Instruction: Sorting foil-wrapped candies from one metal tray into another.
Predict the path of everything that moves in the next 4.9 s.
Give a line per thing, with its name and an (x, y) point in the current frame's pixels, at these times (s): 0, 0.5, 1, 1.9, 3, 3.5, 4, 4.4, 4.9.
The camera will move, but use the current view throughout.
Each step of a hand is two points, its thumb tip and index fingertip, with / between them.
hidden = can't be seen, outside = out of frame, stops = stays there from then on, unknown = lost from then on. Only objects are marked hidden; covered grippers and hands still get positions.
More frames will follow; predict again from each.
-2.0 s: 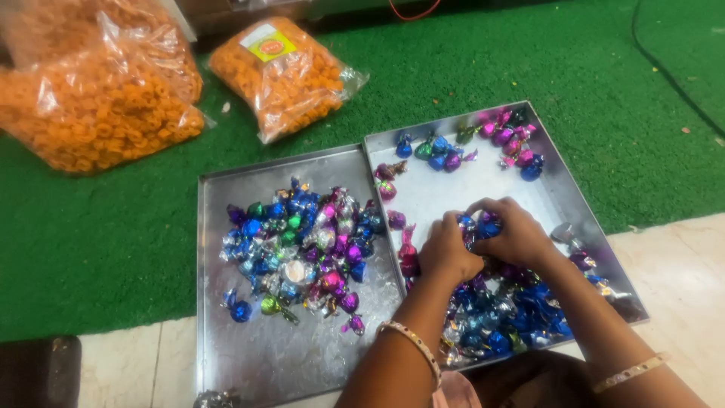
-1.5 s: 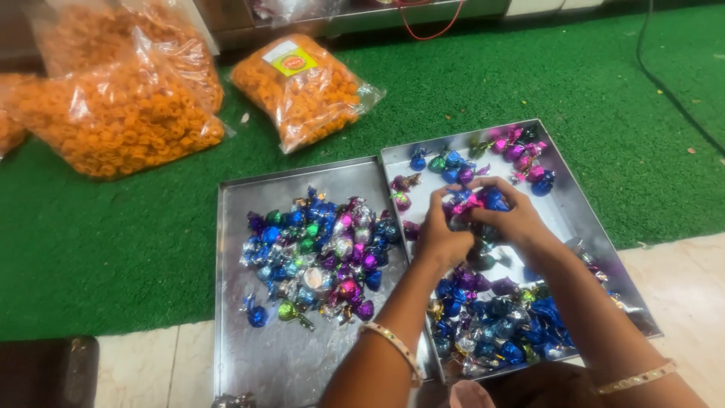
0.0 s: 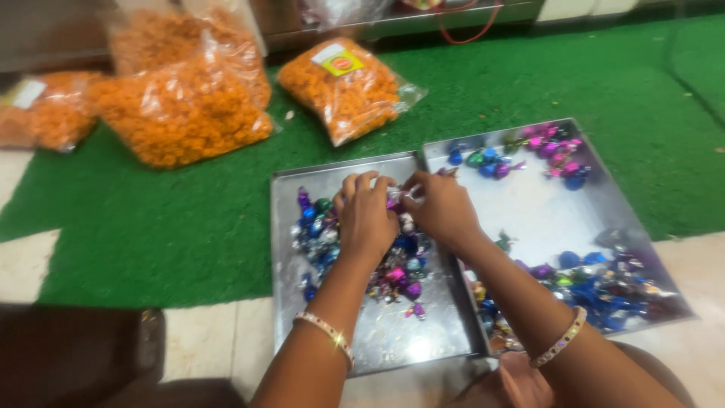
handful of mostly blue candies: hidden hidden hidden hidden (548, 254) (508, 235) (507, 228) (504, 228) (507, 219)
left hand: (384, 218)/(389, 186) (533, 349)/(510, 250) (514, 336)/(505, 248) (484, 243)/(493, 177) (486, 310)/(511, 235) (481, 285)/(475, 228) (477, 286)/(477, 279) (457, 314)/(464, 299) (451, 276)/(472, 196)
right hand: (401, 199)/(409, 189) (535, 320)/(515, 238) (532, 301)/(513, 242) (494, 223)/(495, 172) (563, 298)/(570, 224) (511, 272)/(524, 221) (507, 299)/(541, 226) (493, 289)/(498, 224) (512, 254)/(550, 179)

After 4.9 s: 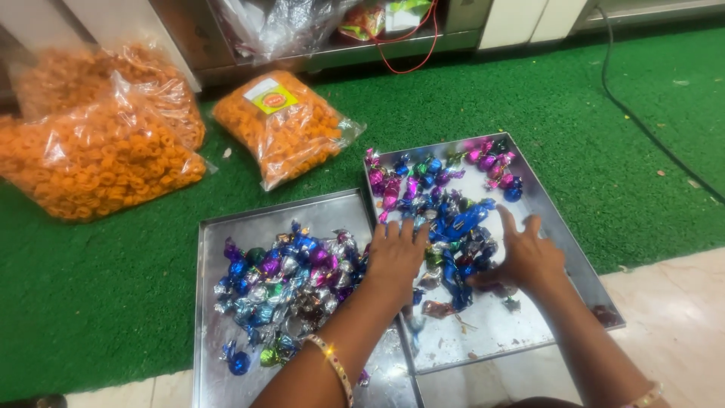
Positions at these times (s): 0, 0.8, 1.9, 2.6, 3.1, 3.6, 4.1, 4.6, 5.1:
handful of mostly blue candies: (459, 247) (448, 254) (310, 261) hidden hidden hidden hidden hidden hidden
handful of silver and green candies: hidden hidden (420, 270) (451, 256) (455, 252) (441, 254) (433, 233) (310, 260) (350, 274)
left hand: (405, 313)/(422, 225) (422, 284)/(423, 236) (292, 284)/(290, 246) (432, 269)/(433, 225) (421, 274)/(430, 223) (427, 281)/(418, 234) (426, 254)/(419, 209) (302, 288)/(288, 219) (332, 234)/(338, 221)
right hand: (468, 283)/(501, 203) (439, 290)/(444, 238) (303, 288)/(289, 251) (450, 289)/(451, 213) (462, 294)/(474, 197) (444, 296)/(437, 225) (438, 270)/(433, 203) (326, 288)/(306, 225) (396, 258)/(401, 215)

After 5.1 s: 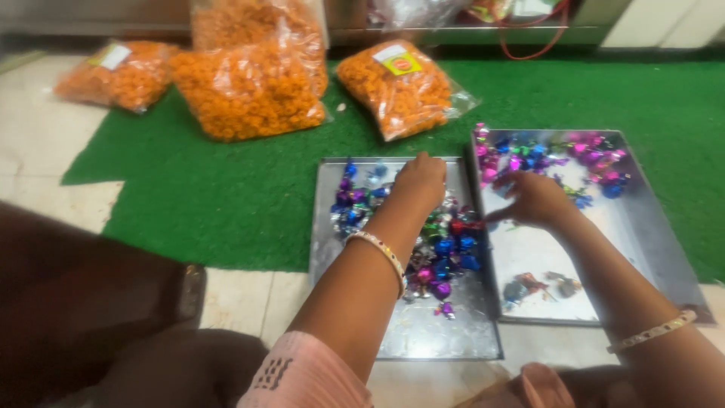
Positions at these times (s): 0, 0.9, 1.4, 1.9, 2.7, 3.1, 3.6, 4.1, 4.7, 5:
small bunch of silver and copper candies: (537, 287) (549, 274) (479, 180) hidden hidden hidden hidden hidden hidden hidden
handful of blue, purple and silver candies: hidden (528, 171) (528, 171) (534, 173) (541, 175) (544, 167) (534, 188) (556, 205) (424, 205) (419, 208)
left hand: (434, 188)/(441, 178) (531, 286)/(526, 267) (470, 190)/(466, 184) (470, 189)/(473, 177) (509, 185)/(520, 145) (506, 200)/(520, 147) (509, 219)/(513, 181) (540, 239)/(532, 198) (404, 234)/(413, 191) (399, 259)/(408, 180)
right hand: (488, 222)/(497, 186) (534, 296)/(534, 260) (473, 197)/(469, 185) (509, 179)/(505, 172) (546, 195)/(579, 145) (538, 199)/(549, 148) (520, 222)/(530, 179) (546, 229)/(545, 201) (424, 245)/(414, 189) (420, 235)/(408, 200)

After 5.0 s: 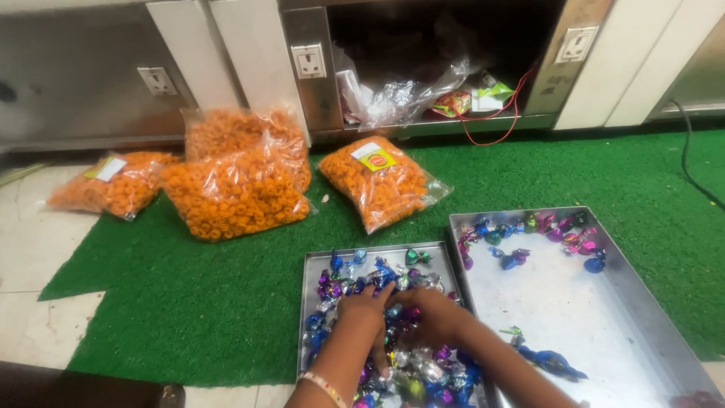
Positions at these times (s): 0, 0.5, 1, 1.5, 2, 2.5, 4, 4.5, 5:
handful of multicolored candies: hidden (538, 238) (538, 238) (537, 236) (532, 232) (540, 235) (518, 249) (478, 245) (385, 274)
left hand: (385, 373)/(389, 281) (490, 332)/(481, 262) (492, 338)/(489, 324) (483, 260)/(484, 253) (489, 263)/(503, 242) (542, 263)/(511, 239) (501, 272)/(500, 251) (477, 264)/(475, 242) (383, 315)/(382, 272)
right hand: (404, 345)/(388, 306) (514, 329)/(513, 289) (510, 369)/(509, 317) (548, 261)/(549, 244) (542, 240)/(555, 221) (522, 236)/(537, 240) (499, 270)/(504, 246) (468, 250)/(464, 242) (385, 293)/(383, 271)

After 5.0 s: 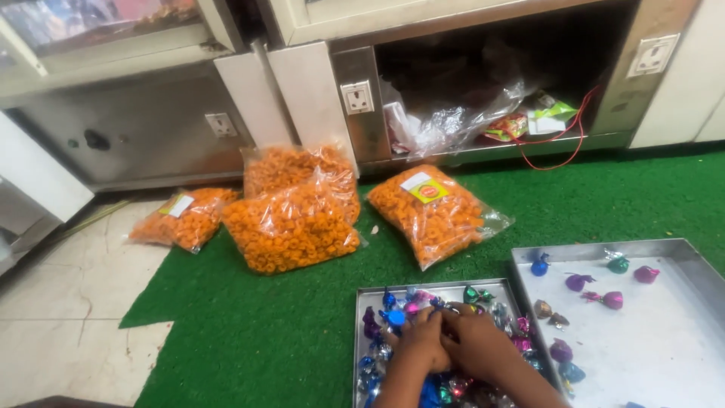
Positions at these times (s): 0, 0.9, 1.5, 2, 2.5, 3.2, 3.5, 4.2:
small bunch of purple, blue and green candies: (595, 283) (595, 283) (606, 296) (589, 285) (594, 305) (594, 272) (596, 289) (493, 351)
left hand: (441, 364)/(437, 315) (567, 368)/(577, 337) (572, 336)/(561, 265) (575, 335)/(564, 279) (574, 327)/(563, 299) (583, 303)/(563, 263) (581, 306)/(560, 274) (472, 371)/(459, 335)
right hand: (442, 339)/(439, 314) (601, 407)/(604, 347) (592, 334)/(648, 264) (569, 307)/(570, 269) (574, 314)/(595, 271) (579, 299)/(582, 258) (573, 308)/(578, 277) (484, 388)/(468, 335)

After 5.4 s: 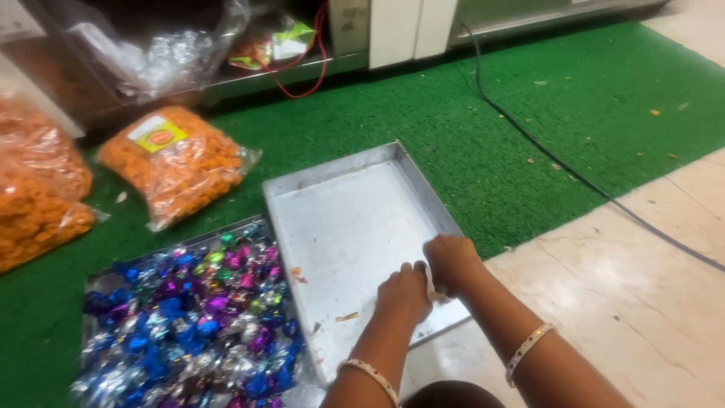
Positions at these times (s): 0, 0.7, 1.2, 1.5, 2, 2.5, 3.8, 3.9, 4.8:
deep rectangular metal tray: (368, 252) (368, 252) (376, 243) (377, 223) (369, 131) (350, 117) (388, 163) (392, 201) (381, 257)
dark red candy clump: (436, 289) (211, 282) hidden hidden hidden hidden hidden hidden hidden
left hand: (424, 298)/(420, 271) (217, 297)/(236, 280) (299, 203)/(262, 181) (279, 200)/(272, 194) (251, 32)/(243, 2) (258, 121)/(244, 113) (283, 144)/(273, 158) (292, 176)/(281, 185) (303, 268)/(265, 232)
right hand: (449, 284)/(442, 267) (309, 230)/(299, 222) (389, 214)/(415, 187) (363, 194)/(385, 168) (417, 55)/(493, 24) (432, 108)/(455, 98) (492, 95)/(498, 94) (477, 138)/(483, 141) (446, 203)/(452, 206)

